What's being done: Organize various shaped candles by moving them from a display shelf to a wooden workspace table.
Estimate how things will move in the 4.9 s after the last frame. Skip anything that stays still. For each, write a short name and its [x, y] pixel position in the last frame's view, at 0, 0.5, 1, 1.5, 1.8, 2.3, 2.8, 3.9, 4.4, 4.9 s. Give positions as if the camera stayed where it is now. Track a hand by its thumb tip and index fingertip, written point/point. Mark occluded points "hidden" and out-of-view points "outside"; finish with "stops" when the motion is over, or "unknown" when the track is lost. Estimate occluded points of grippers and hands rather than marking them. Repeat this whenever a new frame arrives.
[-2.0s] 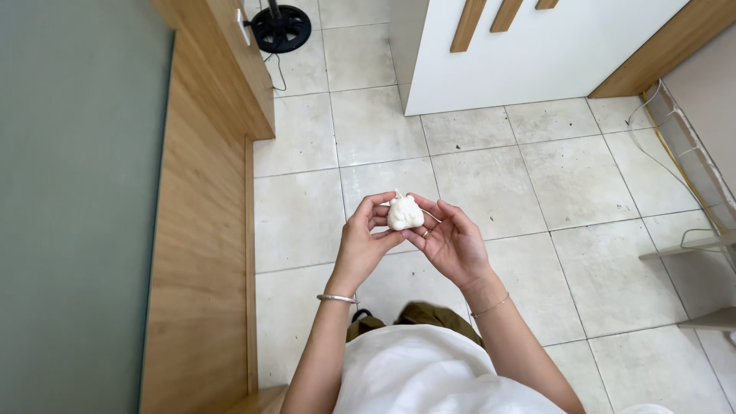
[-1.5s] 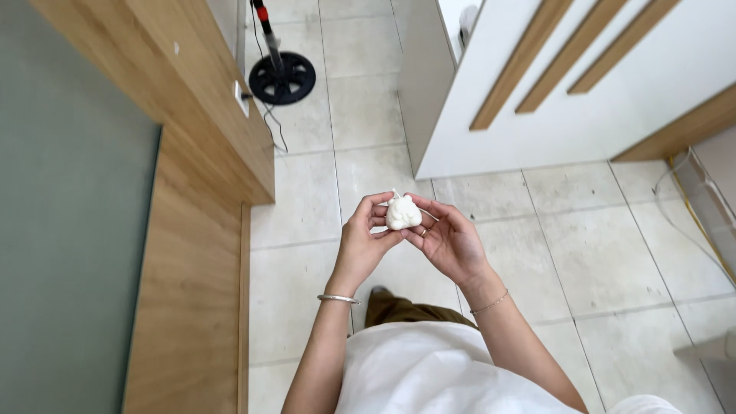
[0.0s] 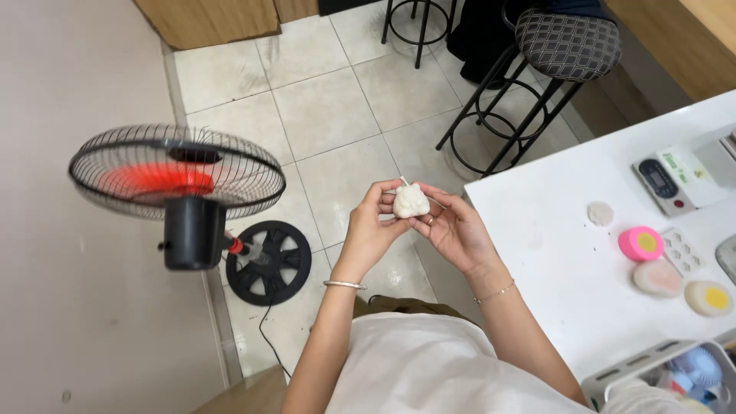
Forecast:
small white figurine candle: [411, 201] [380, 35] outside outside outside outside outside outside outside outside
left hand: [411, 219]/[401, 183] [382, 64]/[381, 37] outside outside outside outside outside outside outside outside
right hand: [439, 193]/[415, 186] [409, 47]/[393, 45] outside outside outside outside outside outside outside outside

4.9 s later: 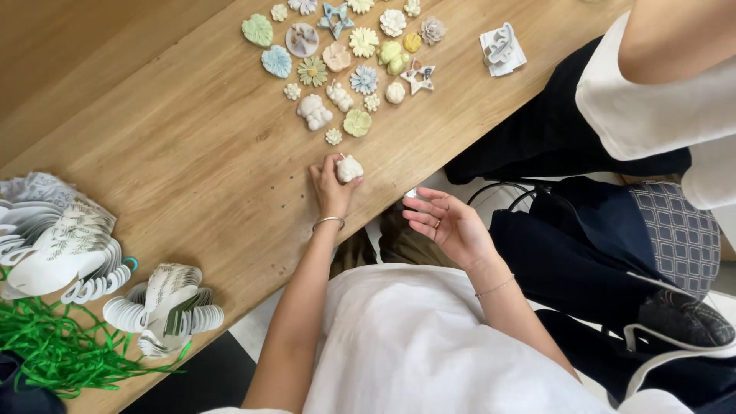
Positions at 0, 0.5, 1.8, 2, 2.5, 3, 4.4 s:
left hand: [360, 181]/[341, 158] [356, 175]/[333, 154] outside outside outside outside outside
right hand: [436, 201]/[419, 192] [445, 157]/[427, 152] [344, 292]/[335, 297] outside outside outside outside

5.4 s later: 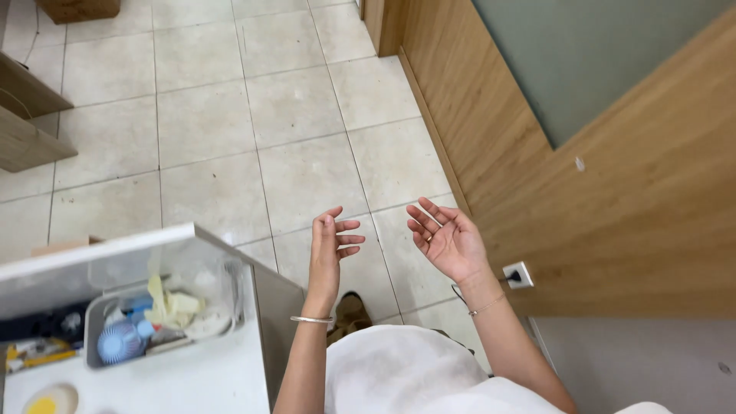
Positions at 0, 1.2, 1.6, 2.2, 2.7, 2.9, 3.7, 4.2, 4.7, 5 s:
left hand: [325, 218]/[340, 208] outside outside outside outside outside outside outside outside outside
right hand: [444, 210]/[422, 203] outside outside outside outside outside outside outside outside outside

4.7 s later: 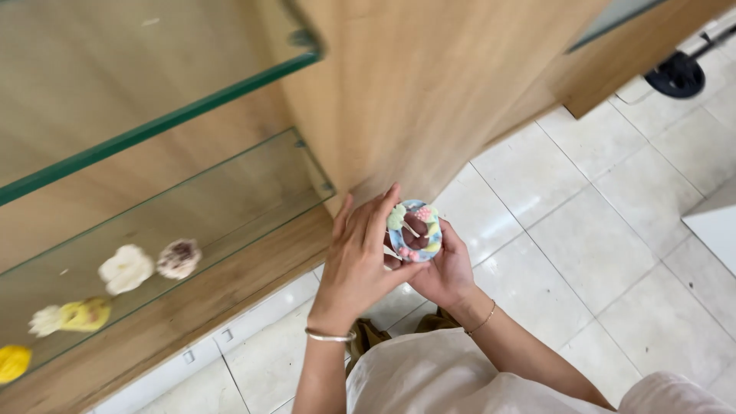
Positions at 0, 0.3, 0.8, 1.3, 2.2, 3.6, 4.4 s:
pastel floral wreath candle: [414, 231] [537, 224] outside outside outside outside outside
left hand: [427, 266]/[395, 187] [542, 256]/[530, 183] outside outside outside outside outside
right hand: [435, 218]/[401, 213] [554, 201]/[509, 183] outside outside outside outside outside

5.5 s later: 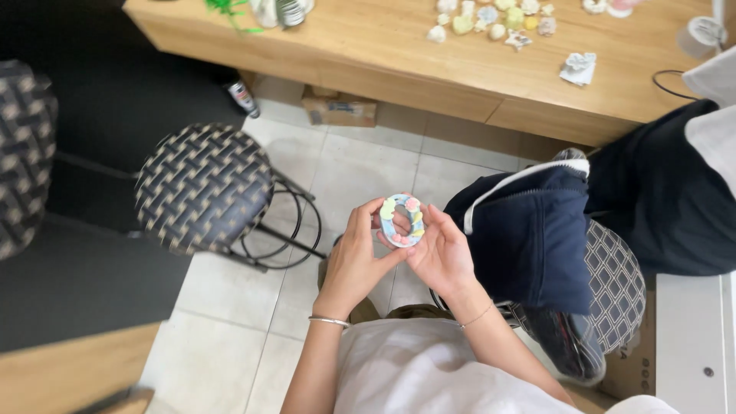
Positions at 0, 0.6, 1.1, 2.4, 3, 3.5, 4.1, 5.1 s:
pastel floral wreath candle: [401, 221] [389, 63] [443, 21] [542, 60] [544, 52] [543, 60] [534, 12] hidden
left hand: [407, 253]/[381, 201] [385, 100]/[382, 57] [428, 59]/[431, 17] [429, 67]/[417, 62] [419, 70]/[407, 63] [411, 79]/[398, 73] [368, 55]/[357, 51] [240, 217]/[230, 224]
right hand: [432, 205]/[401, 195] [419, 84]/[404, 72] [462, 33]/[450, 35] [539, 67]/[548, 62] [545, 53]/[550, 54] [545, 63]/[553, 59] [477, 25]/[483, 13] [205, 165]/[202, 168]

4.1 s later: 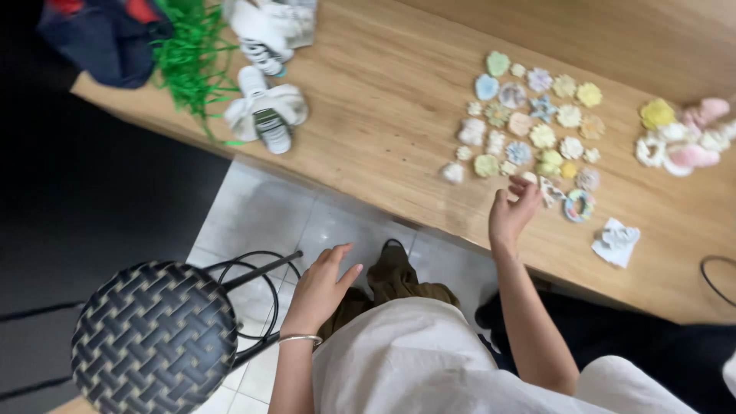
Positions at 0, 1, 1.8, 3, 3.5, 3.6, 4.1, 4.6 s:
left hand: [359, 267]/[347, 246] outside outside outside outside outside outside outside
right hand: [504, 190]/[514, 180] [141, 389]/[136, 396] outside outside outside outside outside outside

